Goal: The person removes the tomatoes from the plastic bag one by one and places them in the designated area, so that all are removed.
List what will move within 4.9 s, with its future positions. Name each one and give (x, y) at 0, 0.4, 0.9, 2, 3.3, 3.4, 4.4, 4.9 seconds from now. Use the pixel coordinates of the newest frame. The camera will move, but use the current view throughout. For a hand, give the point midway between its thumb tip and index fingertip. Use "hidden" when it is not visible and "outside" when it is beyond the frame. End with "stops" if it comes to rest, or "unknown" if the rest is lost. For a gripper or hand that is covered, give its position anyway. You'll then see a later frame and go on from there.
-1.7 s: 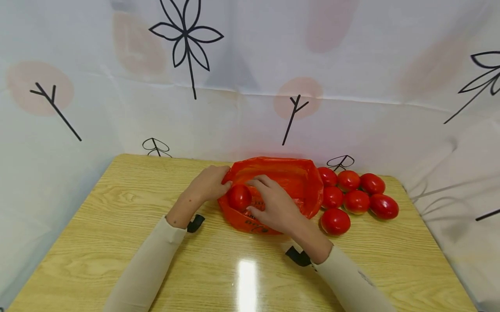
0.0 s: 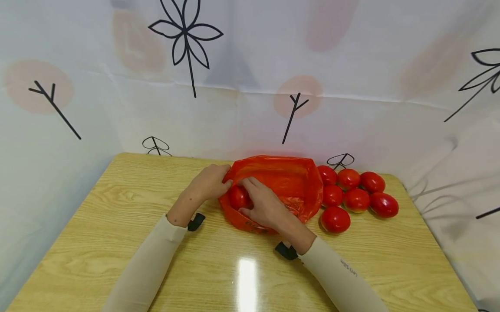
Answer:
red tomato: (241, 197) (243, 197) (247, 196) (263, 195) (289, 202) (291, 203) (317, 210) (329, 212)
right hand: (244, 199) (245, 197) (251, 196) (267, 199) (293, 207) (296, 208) (324, 213) (337, 216)

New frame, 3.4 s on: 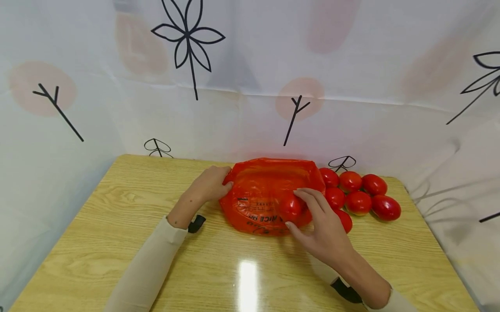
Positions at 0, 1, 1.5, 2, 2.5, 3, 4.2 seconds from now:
red tomato: (293, 205) (319, 212) (331, 215) (341, 218) (352, 218) (363, 218) (368, 225)
right hand: (298, 210) (326, 216) (339, 218) (350, 221) (360, 221) (372, 219) (375, 226)

